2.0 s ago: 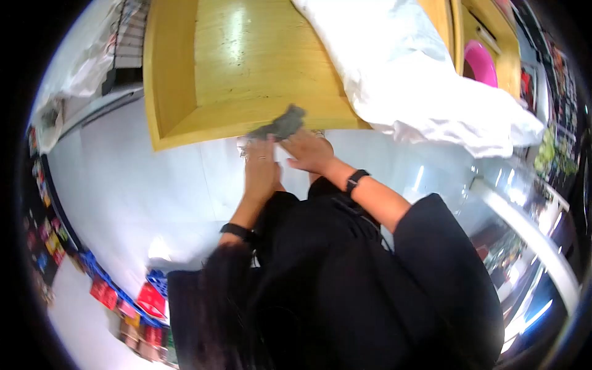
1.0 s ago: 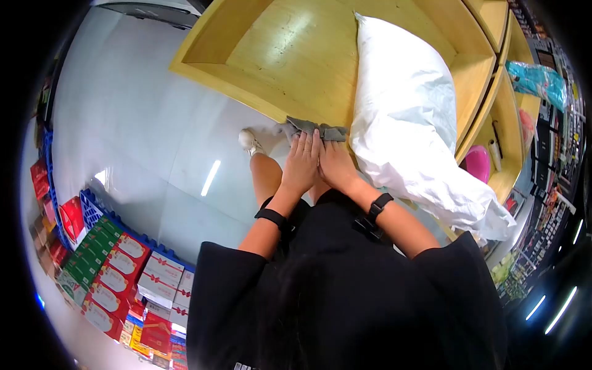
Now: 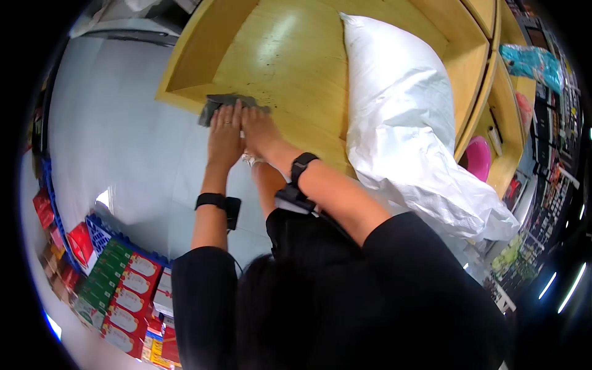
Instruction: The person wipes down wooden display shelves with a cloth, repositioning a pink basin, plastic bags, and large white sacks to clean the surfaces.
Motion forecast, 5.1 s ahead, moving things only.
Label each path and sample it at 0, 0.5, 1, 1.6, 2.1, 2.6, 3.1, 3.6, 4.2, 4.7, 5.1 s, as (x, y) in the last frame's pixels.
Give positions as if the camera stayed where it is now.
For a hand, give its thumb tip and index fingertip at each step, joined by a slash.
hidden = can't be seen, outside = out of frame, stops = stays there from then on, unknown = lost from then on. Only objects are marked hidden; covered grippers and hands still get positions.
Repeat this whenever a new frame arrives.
gray cleaning cloth: (231, 104) (286, 136) (294, 181) (315, 182) (314, 188) (310, 193) (278, 151) (262, 137) (192, 108) (155, 100) (175, 104)
left hand: (236, 131)/(233, 101) (295, 161)/(297, 133) (269, 180)/(261, 156) (296, 189)/(298, 174) (297, 202)/(298, 182) (292, 194)/(290, 184) (267, 159)/(263, 155) (257, 130)/(249, 138) (199, 109)/(196, 118) (155, 95)/(157, 104) (170, 99)/(169, 107)
right hand: (244, 135)/(242, 108) (307, 152)/(308, 141) (311, 173)/(305, 168) (334, 177)/(333, 167) (338, 184)/(331, 179) (331, 191)/(323, 187) (286, 133)/(287, 128) (267, 136)/(273, 128) (204, 112)/(213, 106) (159, 99)/(166, 94) (172, 103)/(182, 100)

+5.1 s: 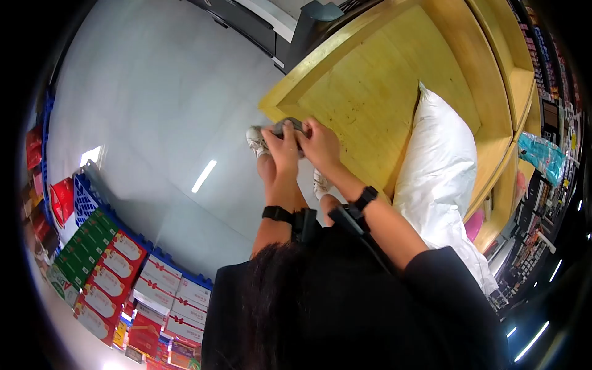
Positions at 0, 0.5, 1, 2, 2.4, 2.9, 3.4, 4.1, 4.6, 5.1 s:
gray cleaning cloth: (288, 126) (278, 120) (271, 106) (322, 55) (294, 80) (277, 94) (278, 96) (337, 157) (291, 108) (341, 53)
left hand: (281, 116)/(272, 121) (270, 107)/(261, 112) (273, 101)/(260, 100) (323, 49)/(308, 47) (303, 70)/(287, 75) (275, 90)/(265, 97) (279, 98)/(265, 98) (332, 160)/(336, 155) (285, 103)/(282, 93) (338, 63)/(345, 44)
right hand: (289, 125)/(301, 127) (279, 117)/(292, 119) (278, 109)/(287, 113) (327, 59)/(331, 64) (302, 82)/(307, 88) (282, 100)/(289, 103) (282, 104)/(291, 104) (336, 166)/(339, 164) (292, 112)/(296, 114) (335, 62)/(337, 70)

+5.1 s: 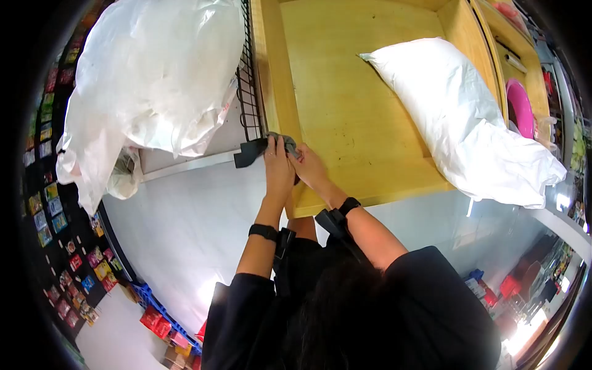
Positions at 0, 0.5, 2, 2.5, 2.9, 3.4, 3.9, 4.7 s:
gray cleaning cloth: (286, 143) (272, 88) (264, 12) (240, 12) (259, 35) (254, 2) (254, 6) (261, 54)
left hand: (292, 156)/(280, 138) (286, 85)/(274, 80) (271, 12)/(254, 9) (280, 20)/(266, 11) (290, 44)/(269, 34) (279, 4)/outside outside (295, 66)/(277, 54)
right hand: (290, 153)/(298, 151) (279, 89)/(281, 81) (273, 22)/(274, 24) (271, 27)/(269, 28) (282, 40)/(277, 39) (268, 14)/(266, 16) outside (275, 77)/(274, 77)

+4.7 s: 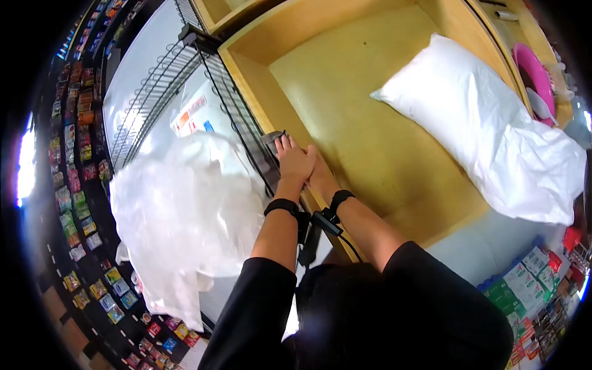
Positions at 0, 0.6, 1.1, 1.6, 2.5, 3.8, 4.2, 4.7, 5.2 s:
gray cleaning cloth: (275, 139) (332, 232) (391, 259) (440, 259) (490, 204) (518, 200) (518, 198) (516, 195) (517, 202)
large white sack: (481, 125) (481, 125) (481, 125) (481, 125) (487, 111) (470, 126) (462, 125) (465, 134) (472, 136)
left hand: (312, 144)/(290, 133) (365, 236)/(349, 226) (413, 253)/(406, 241) (427, 265)/(428, 255) (519, 204)/(519, 179) (466, 183)/(463, 180) (423, 151)/(422, 143) (438, 176)/(426, 165) (486, 213)/(497, 214)
right hand: (297, 155)/(296, 153) (349, 237)/(348, 229) (412, 257)/(413, 253) (437, 262)/(440, 258) (498, 207)/(498, 202) (525, 187)/(522, 192) (510, 204)/(508, 205) (531, 179)/(527, 178) (534, 187)/(531, 187)

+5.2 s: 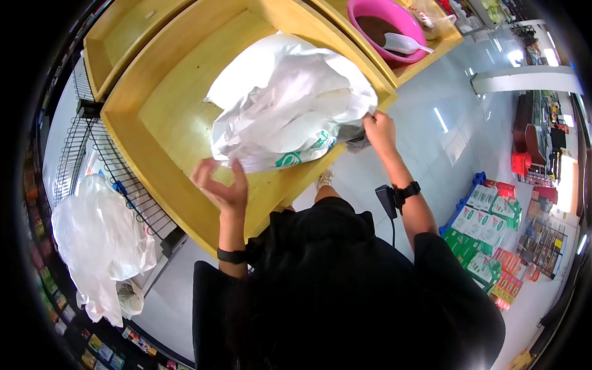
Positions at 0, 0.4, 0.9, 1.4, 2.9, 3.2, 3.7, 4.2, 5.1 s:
gray cleaning cloth: (354, 138) (381, 159) (381, 158) (388, 158) hidden hidden (323, 170) (321, 196) (296, 189)
large white sack: (287, 102) (305, 114) (337, 121) (295, 106) (290, 100) (290, 97) (274, 117) stops
left hand: (248, 159)/(223, 152) (260, 81)/(253, 79) (310, 83)/(316, 71) (264, 183)/(275, 180) (306, 104)/(309, 100) (305, 104)/(307, 99) (313, 158)/(323, 150) (308, 206)/(310, 195) (312, 178)/(295, 173)
right hand: (368, 112)/(371, 115) (390, 132)/(392, 131) (394, 126)/(396, 136) (398, 133)/(399, 125) (281, 113)/(279, 114) (279, 111)/(278, 113) (332, 166)/(331, 160) (328, 192)/(326, 182) (313, 169)/(315, 170)

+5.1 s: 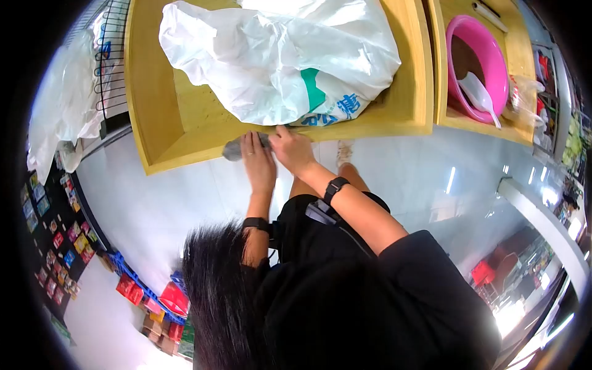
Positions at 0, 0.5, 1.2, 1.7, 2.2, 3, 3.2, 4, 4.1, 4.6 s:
gray cleaning cloth: (246, 146) (364, 133) (342, 136) (244, 144) (333, 137) (391, 132) (420, 131) (420, 129) (420, 130) (424, 127)
left hand: (273, 145)/(258, 128) (396, 138)/(384, 119) (365, 151)/(361, 129) (260, 157)/(246, 140) (365, 151)/(357, 132) (408, 146)/(405, 125) (431, 142)/(428, 122) (427, 144)/(429, 121) (427, 142)/(430, 118) (429, 141)/(428, 115)
right hand: (278, 139)/(280, 140) (401, 132)/(402, 135) (377, 140)/(377, 138) (250, 150)/(253, 149) (373, 142)/(373, 141) (420, 136)/(422, 135) (437, 132)/(440, 132) (435, 131)/(437, 133) (435, 128)/(437, 130) (435, 125)/(438, 127)

